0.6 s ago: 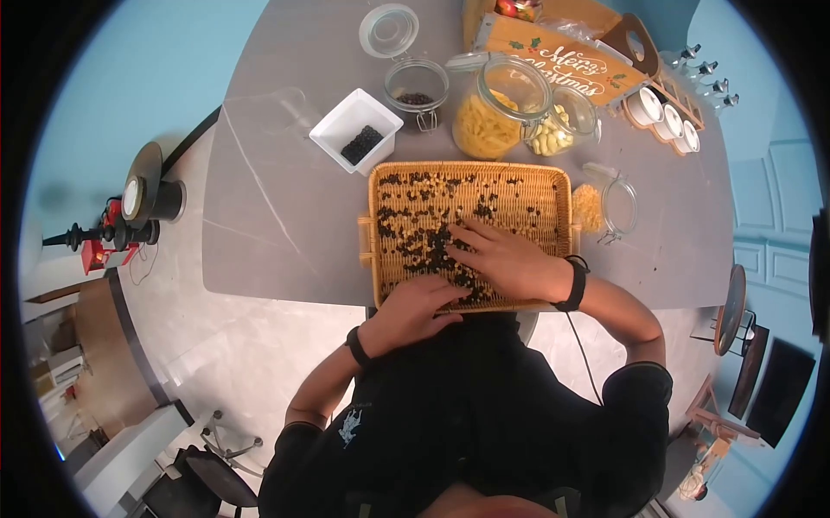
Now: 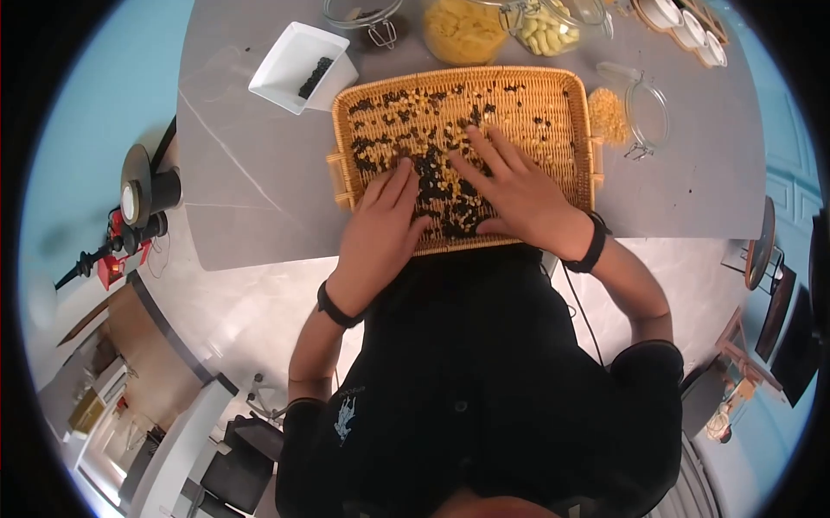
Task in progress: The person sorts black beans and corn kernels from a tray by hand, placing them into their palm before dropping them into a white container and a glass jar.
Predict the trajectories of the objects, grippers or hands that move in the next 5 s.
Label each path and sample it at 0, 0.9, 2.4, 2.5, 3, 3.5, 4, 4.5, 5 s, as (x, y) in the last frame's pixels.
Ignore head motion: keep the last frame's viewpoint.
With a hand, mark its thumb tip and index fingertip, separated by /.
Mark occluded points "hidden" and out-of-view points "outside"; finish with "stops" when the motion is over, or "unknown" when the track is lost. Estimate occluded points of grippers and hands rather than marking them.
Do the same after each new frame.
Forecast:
handful of black beans and corn kernels: hidden hidden hidden hidden (549, 117) (533, 107) (521, 102) (512, 105) (504, 109)
left hand: (427, 222)/(421, 180) (462, 196)/(468, 114) (555, 55)/(563, 39) (519, 5)/(556, 10) (529, 45)/(580, 62) (512, 42)/(573, 76) (496, 43)/(558, 66) (502, 46)/(563, 65) (498, 51)/(550, 67)
right hand: (485, 221)/(456, 158) (481, 181)/(476, 107) (508, 148)/(509, 147) (547, 144)/(542, 139) (580, 128)/(549, 82) (571, 132)/(553, 77) (552, 132)/(548, 94) (543, 130)/(535, 99) (538, 131)/(527, 99)

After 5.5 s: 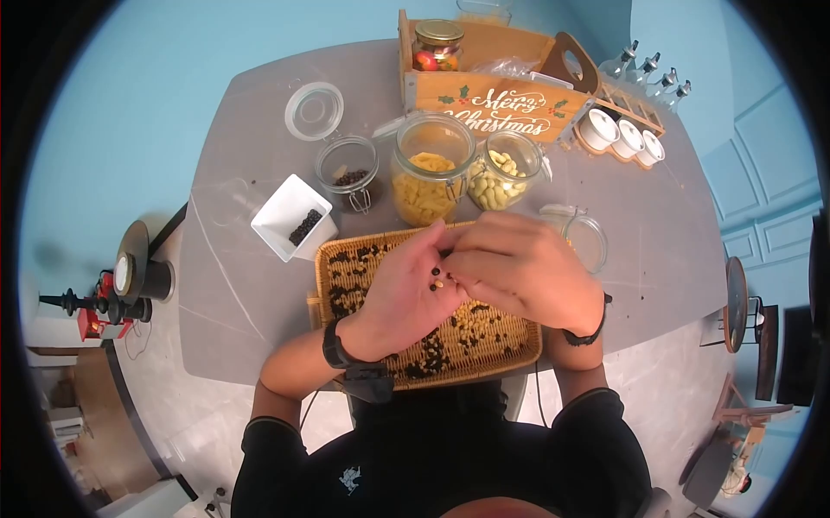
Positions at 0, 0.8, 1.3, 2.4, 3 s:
handful of black beans and corn kernels: (440, 277) (437, 274) (442, 270) (470, 268) (462, 270)
left hand: (436, 223)/(484, 227) (408, 233)/(461, 221) (417, 229)/(462, 223) (460, 215)/(512, 219) (455, 220)/(502, 226)
right hand: (471, 279)/(461, 263) (561, 214)/(559, 197) (609, 231)/(609, 214) (513, 277)/(499, 255) (500, 279)/(483, 258)

